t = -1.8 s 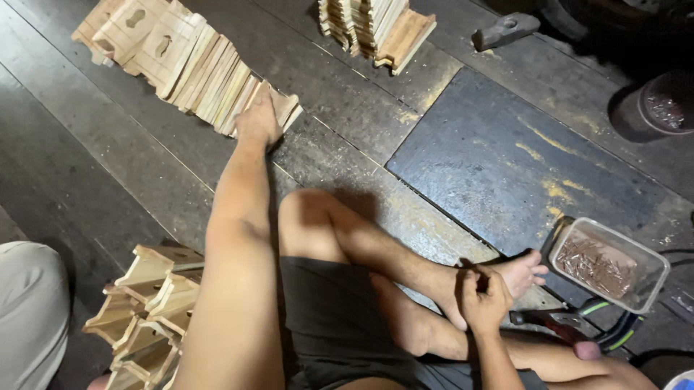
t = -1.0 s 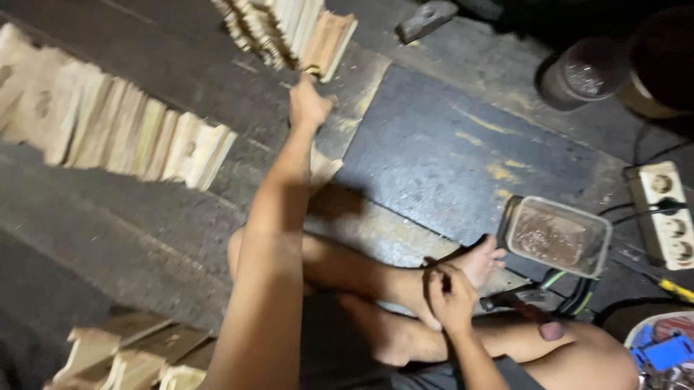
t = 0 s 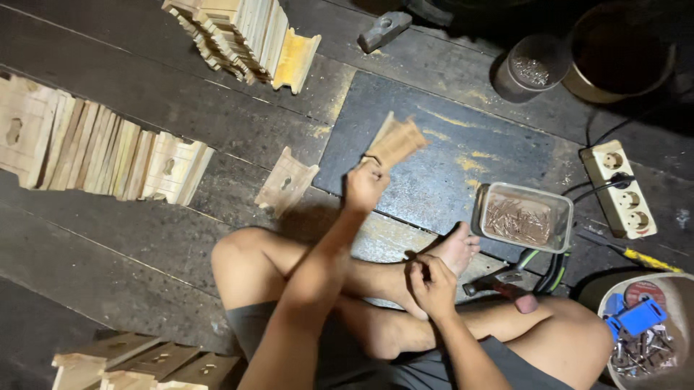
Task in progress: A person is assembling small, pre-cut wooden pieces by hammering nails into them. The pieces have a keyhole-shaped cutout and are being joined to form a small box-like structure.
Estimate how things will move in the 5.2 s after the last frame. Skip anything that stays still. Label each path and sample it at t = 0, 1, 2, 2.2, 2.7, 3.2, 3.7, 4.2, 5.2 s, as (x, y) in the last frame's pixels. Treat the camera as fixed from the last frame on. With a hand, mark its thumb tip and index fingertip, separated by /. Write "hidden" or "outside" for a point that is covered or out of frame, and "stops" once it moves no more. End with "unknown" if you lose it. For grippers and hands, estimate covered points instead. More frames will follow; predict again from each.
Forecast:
wooden panel with keyhole cutout: (286, 182) (310, 150) (440, 180) (442, 179) (437, 189) (427, 209) (437, 198) (436, 195) (431, 195)
narrow wooden side piece: (384, 132) (406, 136) stops
narrow wooden side piece: (401, 142) (422, 132) (434, 227) (434, 227) (434, 227) (434, 227) hidden hidden hidden
left hand: (384, 171)/(381, 171) (317, 179)/(286, 143) (410, 174)/(404, 170) (424, 189)/(411, 182) (379, 180)/(358, 165) (412, 199)/(415, 200) (414, 197)/(425, 195) (414, 193)/(423, 191) (409, 209)/(417, 198)
right hand: (416, 262)/(418, 257) (417, 164)/(438, 146) (452, 226)/(455, 198) (429, 229)/(469, 196) (445, 215)/(457, 169) (442, 217)/(447, 214) (441, 223)/(449, 222) (441, 220)/(451, 226) (505, 196)/(517, 189)

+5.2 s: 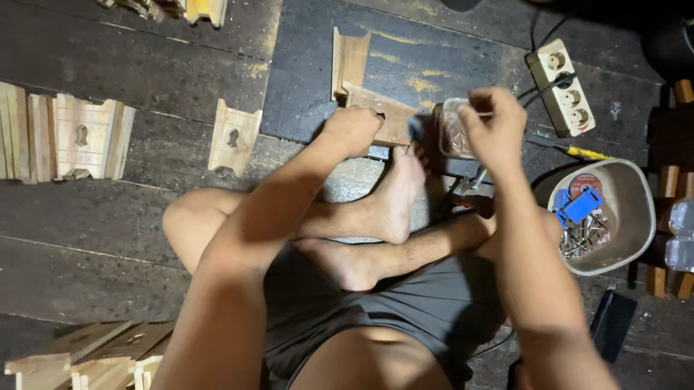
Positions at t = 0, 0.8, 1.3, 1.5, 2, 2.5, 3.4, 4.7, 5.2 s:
claw hammer with red and black handle: (472, 202) (472, 202) (472, 202) (472, 202) (472, 202) (472, 202) (472, 202) (446, 171) (423, 171)
right hand: (455, 112)/(466, 102) (473, 123)/(477, 126) (412, 143)/(408, 139) (403, 140)/(404, 133) (401, 144)/(405, 126) (401, 144)/(405, 126) (400, 148)/(408, 119) (425, 185)/(449, 161) (412, 185)/(432, 156)

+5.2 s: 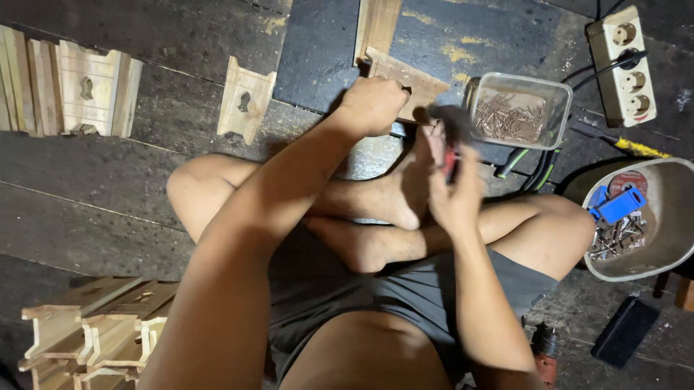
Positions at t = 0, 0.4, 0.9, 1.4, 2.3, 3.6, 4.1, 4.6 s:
claw hammer with red and black handle: (451, 155) (451, 146) (477, 164) (464, 156) (446, 151) (505, 185) stops
left hand: (385, 116)/(391, 110) (386, 112)/(391, 112) (391, 108)/(390, 111) (388, 107)/(389, 107) (395, 105)/(393, 108) (366, 114)/(370, 102) (372, 108)/(373, 103) (374, 104)/(375, 103)
right hand: (437, 169)/(464, 138) (437, 163)/(461, 137) (452, 162)/(480, 146) (443, 164)/(459, 148) (435, 166)/(446, 148) (449, 167)/(472, 126) (419, 133)/(465, 69) (438, 123)/(475, 79)

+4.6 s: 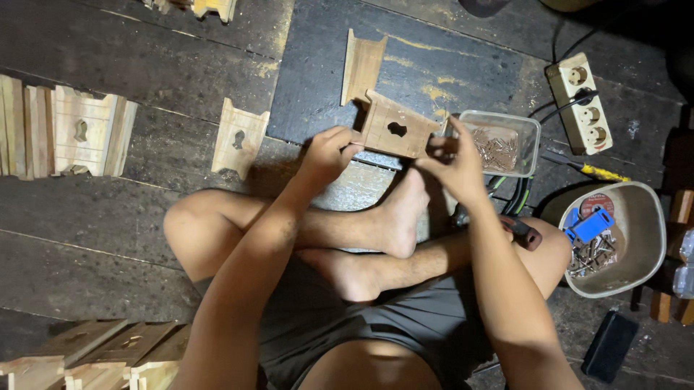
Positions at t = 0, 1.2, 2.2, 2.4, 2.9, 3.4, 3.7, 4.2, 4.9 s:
claw hammer with red and black handle: (510, 225) (510, 225) (510, 225) (510, 225) (501, 222) (435, 197) (416, 176) (389, 173) (390, 167)
left hand: (362, 143)/(363, 143) (368, 139)/(364, 126) (373, 139)/(368, 134) (372, 138)/(367, 134) (371, 137)/(368, 131) (367, 135)/(365, 130) (368, 135)/(367, 133) (368, 135)/(368, 136) (364, 133)/(365, 142)
right hand: (421, 158)/(452, 119) (384, 148)/(382, 132) (377, 144)/(386, 148) (378, 148)/(382, 148) (471, 227)/(489, 212) (433, 209)/(447, 185) (408, 200)/(437, 165) (390, 188)/(409, 160) (393, 184)/(403, 160)

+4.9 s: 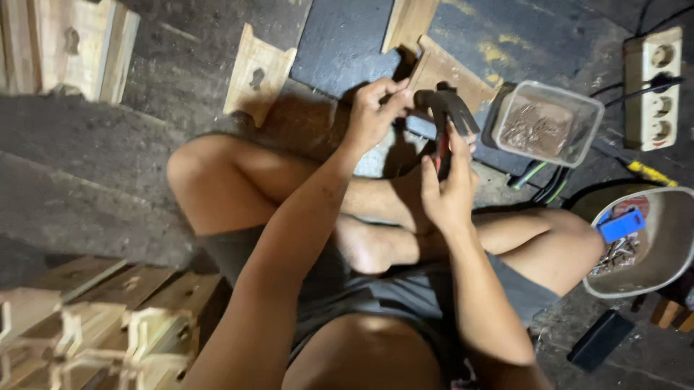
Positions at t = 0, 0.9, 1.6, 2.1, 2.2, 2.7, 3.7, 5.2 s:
wooden panel with keyhole cutout: (450, 82) (442, 89) (446, 99) (446, 97) (444, 98) (435, 94) stops
claw hammer with red and black handle: (442, 146) (467, 162) (486, 177) (531, 238) (536, 238) (508, 231) stops
left hand: (404, 98)/(402, 109) (405, 97)/(400, 107) (405, 102)/(401, 112) (417, 97)/(407, 68) (435, 101)/(415, 74) (432, 100)/(415, 80) (435, 104)/(420, 85) (433, 105)/(421, 85)
right hand: (432, 163)/(449, 137) (440, 167)/(472, 139) (432, 168)/(443, 158) (499, 212)/(503, 188) (505, 210)/(505, 196) (513, 127)/(523, 120) (574, 134)/(580, 132) (442, 124)/(452, 108)

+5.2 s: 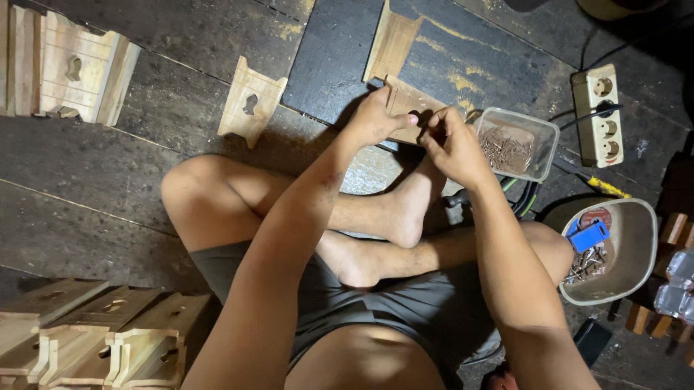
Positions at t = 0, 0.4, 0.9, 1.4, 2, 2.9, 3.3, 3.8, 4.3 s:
claw hammer with red and black handle: (466, 202) (466, 202) (466, 202) (493, 224) (515, 199) (471, 179) (492, 197) (486, 200) (483, 190)
left hand: (416, 119)/(404, 102) (416, 120)/(401, 100) (417, 119)/(398, 93) (410, 120)/(397, 96) (417, 114)/(388, 81) (412, 115)/(392, 87) (415, 114)/(385, 76) (405, 117)/(391, 87) (408, 115)/(395, 88)
right hand: (424, 136)/(432, 122) (424, 137)/(432, 127) (415, 137)/(419, 140) (468, 214)/(490, 204) (465, 197)/(496, 166) (445, 184)/(459, 156) (446, 191)/(462, 183) (441, 192)/(458, 183) (435, 189)/(447, 176)

